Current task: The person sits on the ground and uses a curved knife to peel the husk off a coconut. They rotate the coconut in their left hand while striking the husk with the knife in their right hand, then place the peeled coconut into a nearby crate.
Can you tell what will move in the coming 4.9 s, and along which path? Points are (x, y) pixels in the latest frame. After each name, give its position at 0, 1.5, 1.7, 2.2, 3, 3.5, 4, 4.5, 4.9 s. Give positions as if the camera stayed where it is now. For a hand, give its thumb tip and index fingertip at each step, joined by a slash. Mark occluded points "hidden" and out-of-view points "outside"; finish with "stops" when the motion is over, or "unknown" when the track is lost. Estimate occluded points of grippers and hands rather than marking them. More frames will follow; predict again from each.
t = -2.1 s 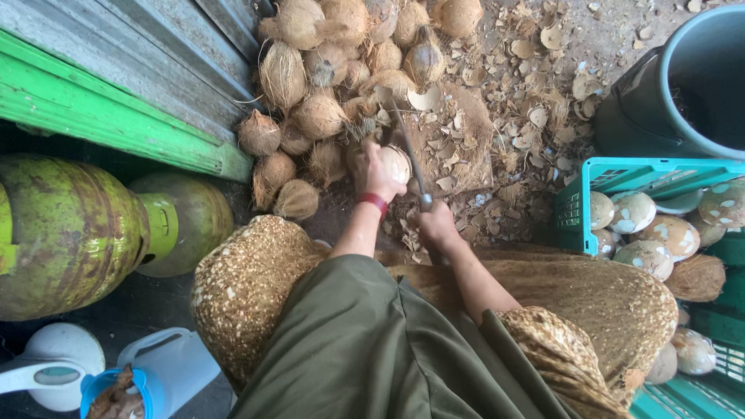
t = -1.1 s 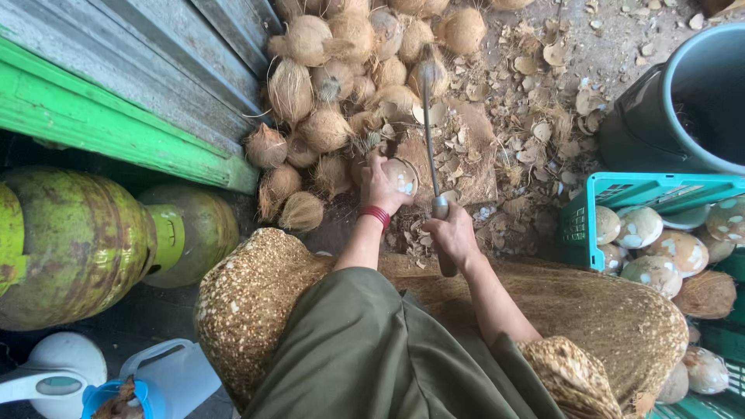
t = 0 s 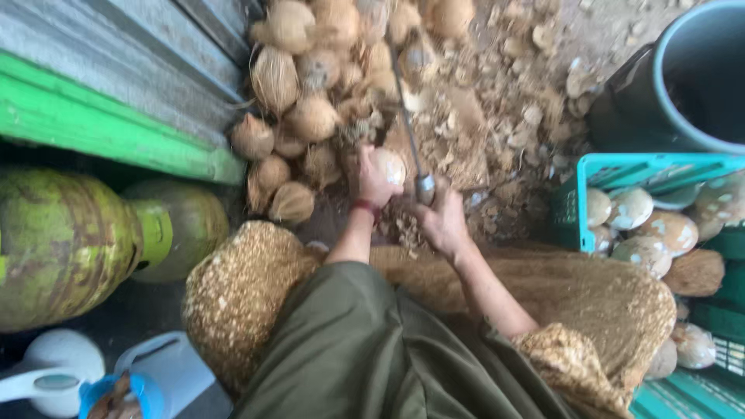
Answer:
curved knife: (413, 145) (405, 171) (423, 169) (417, 175) (412, 177) (413, 184) (423, 169) (415, 185) (420, 169)
left hand: (410, 184)/(376, 135) (395, 183)/(362, 140) (395, 198)/(382, 137) (392, 192)/(392, 145) (397, 200)/(387, 149) (394, 197)/(396, 154) (391, 194)/(399, 154) (391, 197)/(396, 157) (393, 189)/(373, 141)
right hand: (405, 210)/(419, 206) (411, 227)/(419, 225) (421, 224)/(429, 222) (409, 223)/(415, 221) (414, 226)/(417, 222) (409, 225)/(420, 218) (421, 220)/(429, 213) (421, 234)/(423, 235) (413, 222)/(415, 215)

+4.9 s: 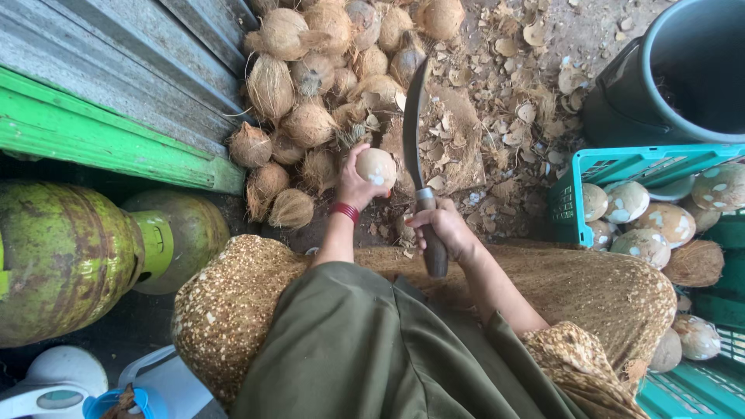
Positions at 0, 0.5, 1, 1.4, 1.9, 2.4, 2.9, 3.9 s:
curved knife: (417, 169) (417, 162) (409, 179) (426, 170) (401, 170) (407, 182) (410, 184) (420, 169)
pale peeled coconut: (375, 170) (386, 171) (377, 172) (382, 175) (383, 173) (381, 177) (380, 178) (390, 178)
left hand: (390, 191)/(369, 143) (399, 183)/(376, 146) (396, 189)/(365, 145) (400, 190)/(362, 146) (399, 192)/(376, 146) (400, 198)/(380, 149) (400, 198)/(371, 148) (389, 187)/(392, 147)
right hand: (411, 222)/(414, 216) (417, 216)/(429, 204) (410, 231)/(418, 219) (434, 216)/(447, 190) (413, 227)/(423, 188) (407, 230)/(414, 231) (411, 231)/(414, 228) (416, 214)/(425, 204)

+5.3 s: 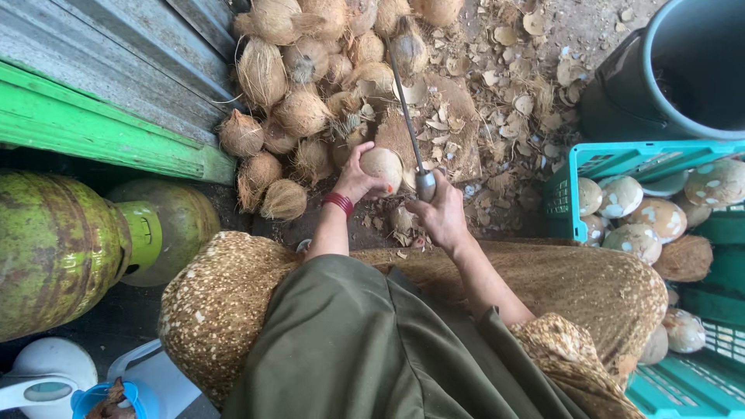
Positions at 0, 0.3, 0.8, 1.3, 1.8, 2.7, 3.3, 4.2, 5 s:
curved knife: (416, 149) (406, 178) (406, 175) (398, 162) (403, 170) (396, 175) (405, 178) (404, 171) (390, 174)
right hand: (414, 205)/(422, 189) (407, 223)/(413, 217) (405, 222)/(412, 218) (401, 213)/(412, 200) (407, 220)/(413, 214) (399, 227)/(403, 217) (408, 224)/(413, 220) (405, 219)/(415, 203) (407, 217)/(411, 208)

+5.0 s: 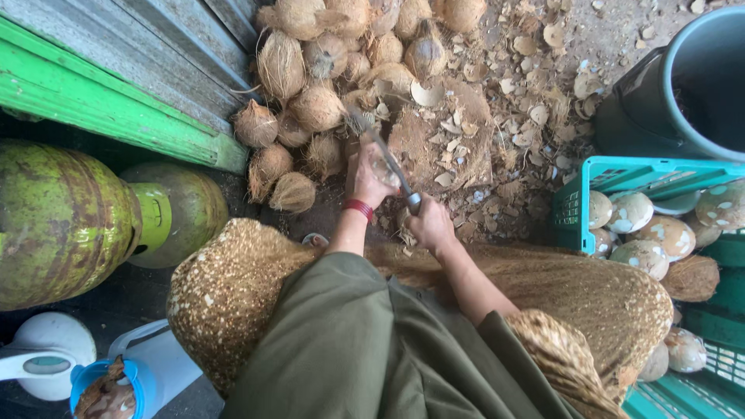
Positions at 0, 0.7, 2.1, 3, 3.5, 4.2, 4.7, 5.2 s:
curved knife: (399, 176) (413, 166) (414, 180) (419, 178) (421, 182) (409, 191) (446, 167) (446, 173)
pale peeled coconut: (381, 170) (387, 167) (376, 179) (562, 194) (623, 229) stops
left hand: (406, 186)/(379, 135) (400, 188)/(380, 139) (393, 197)/(369, 151) (560, 205)/(546, 161) (616, 247)/(625, 219) (337, 162)/(323, 147) (354, 183)/(331, 167) (345, 193)/(318, 186)
right hand: (414, 219)/(418, 210) (414, 217)/(423, 202) (422, 220)/(429, 209) (406, 212)/(408, 209) (404, 211)/(406, 211) (395, 220)/(401, 216) (430, 203)/(429, 200) (425, 212)/(431, 215)

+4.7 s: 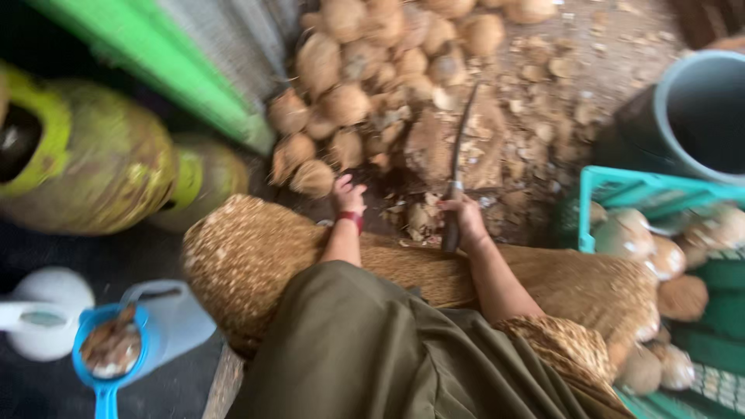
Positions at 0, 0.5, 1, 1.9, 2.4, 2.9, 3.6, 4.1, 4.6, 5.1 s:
curved knife: (456, 169) (455, 178) (458, 185) (429, 147) (464, 154) (465, 155) (463, 152) (462, 154) (460, 155) (451, 165)
brown fibrous coconut: (312, 178) (312, 178) (307, 180) (347, 153) (327, 140) (292, 139) (312, 137) (338, 153) (349, 153) (367, 162)
left hand: (369, 176)/(349, 160) (358, 187)/(334, 177) (341, 194)/(317, 145) (351, 126)/(326, 137) (321, 115)/(315, 116) (270, 109)/(276, 107) (280, 115)/(291, 116) (309, 127)/(321, 128) (329, 124)/(337, 126) (353, 134)/(359, 137)
right hand: (439, 200)/(437, 199) (432, 213)/(437, 216) (436, 226)/(441, 228) (421, 167)/(421, 166) (451, 184)/(447, 183) (437, 189)/(441, 191) (441, 176)/(443, 182) (438, 181)/(440, 182) (435, 181)/(438, 185) (431, 192)/(430, 192)

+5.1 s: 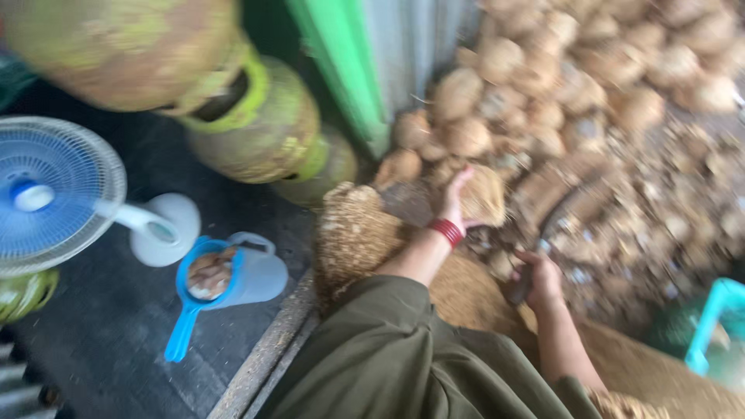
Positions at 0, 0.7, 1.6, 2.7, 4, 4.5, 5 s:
curved knife: (553, 227) (545, 227) (545, 221) (528, 221) (569, 199) (576, 250) (562, 215)
brown fibrous coconut: (474, 196) (500, 204) (479, 210) (481, 211) (508, 202) (502, 197) (521, 207)
left hand: (469, 166)/(469, 170) (490, 173)/(483, 177) (470, 181)/(457, 192) (481, 181)/(457, 187) (507, 221)/(530, 167) (542, 203)/(500, 162) (544, 195)/(520, 163)
right hand: (522, 245)/(520, 245) (507, 246)/(512, 250) (505, 245)/(508, 250) (499, 248)/(507, 245) (526, 253)/(541, 251) (546, 271)/(555, 271) (532, 257)/(543, 253)

